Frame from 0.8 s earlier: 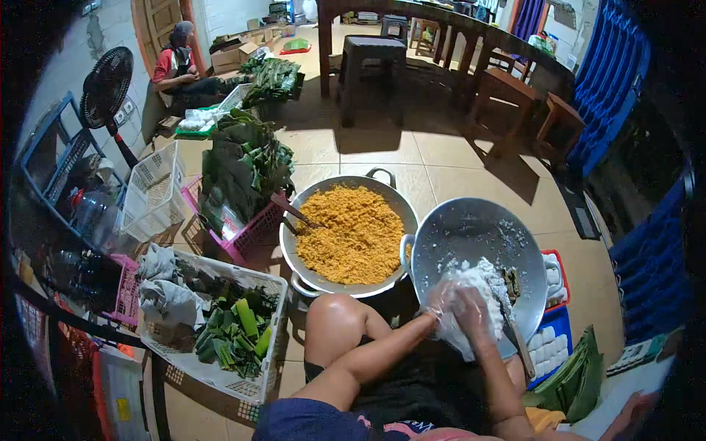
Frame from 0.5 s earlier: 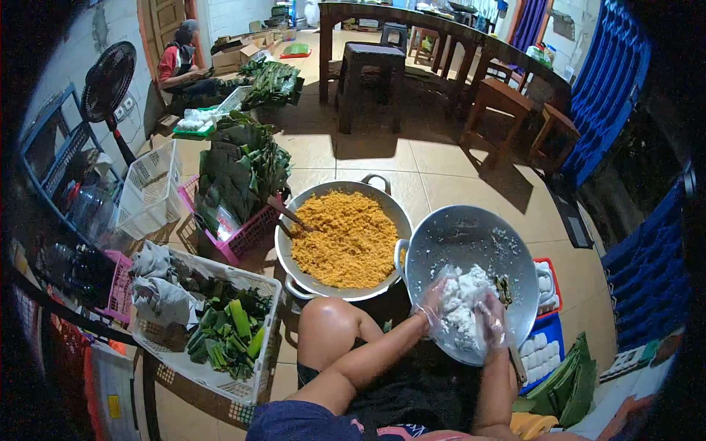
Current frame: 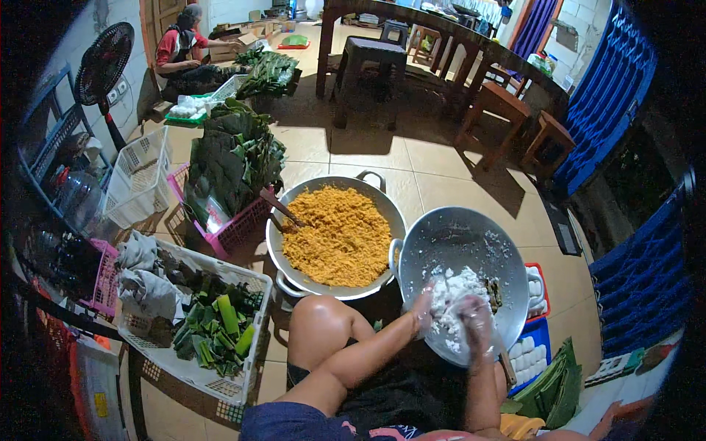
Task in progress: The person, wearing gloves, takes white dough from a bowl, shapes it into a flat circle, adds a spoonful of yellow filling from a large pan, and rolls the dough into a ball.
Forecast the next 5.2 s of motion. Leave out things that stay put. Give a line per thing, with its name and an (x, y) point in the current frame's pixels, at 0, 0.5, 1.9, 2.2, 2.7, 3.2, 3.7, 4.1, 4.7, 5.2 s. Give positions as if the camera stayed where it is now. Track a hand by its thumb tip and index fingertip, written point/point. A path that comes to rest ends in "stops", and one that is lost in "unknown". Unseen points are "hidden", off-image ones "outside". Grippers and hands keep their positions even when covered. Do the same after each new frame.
white dough portion: hidden (431, 286) (436, 298) (439, 307) (433, 296) (290, 234) (276, 243) (303, 239) (308, 240) (310, 236)
left hand: (435, 278)/(450, 286) (429, 288)/(446, 288) (425, 275)/(452, 282) (435, 285)/(456, 292) (434, 278)/(449, 278) (265, 224)/(280, 201) (255, 240)/(263, 222) (279, 233)/(290, 217) (291, 228)/(305, 217) (287, 229)/(299, 216)
right hand: (461, 307)/(463, 301) (431, 289)/(432, 284) (472, 290)/(477, 281) (458, 307)/(458, 305) (440, 291)/(445, 282) (351, 270)/(356, 259) (328, 271)/(333, 273) (329, 234)/(328, 232) (326, 239)/(324, 233) (350, 232)/(353, 220)

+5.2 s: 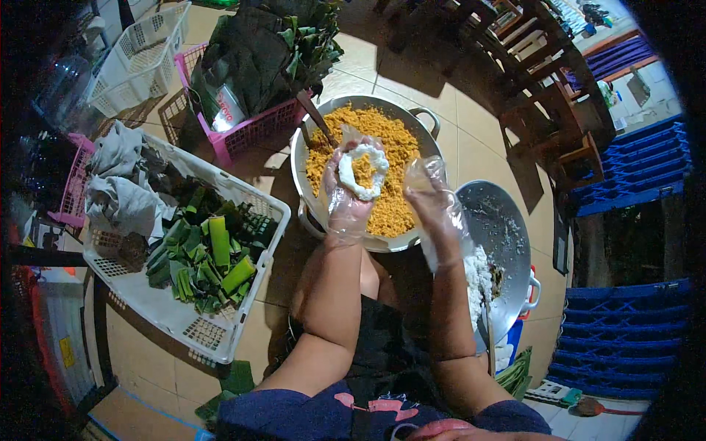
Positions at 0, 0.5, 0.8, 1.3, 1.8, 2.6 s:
white dough portion: (363, 171) (360, 176) (387, 182) (456, 258) (472, 290) (465, 280)
yellow filling portion: (362, 170) (376, 177) (386, 181) hidden hidden hidden
left hand: (335, 154)/(356, 141) (349, 153)/(365, 149) (364, 154)/(387, 143) (453, 229)/(461, 239) (472, 269)/(474, 278) (467, 260)/(475, 268)
right hand: (416, 185)/(420, 170) (368, 176)/(360, 164) (434, 197)/(442, 179) (463, 273)/(470, 265) (472, 295)/(477, 288) (462, 302)/(486, 272)

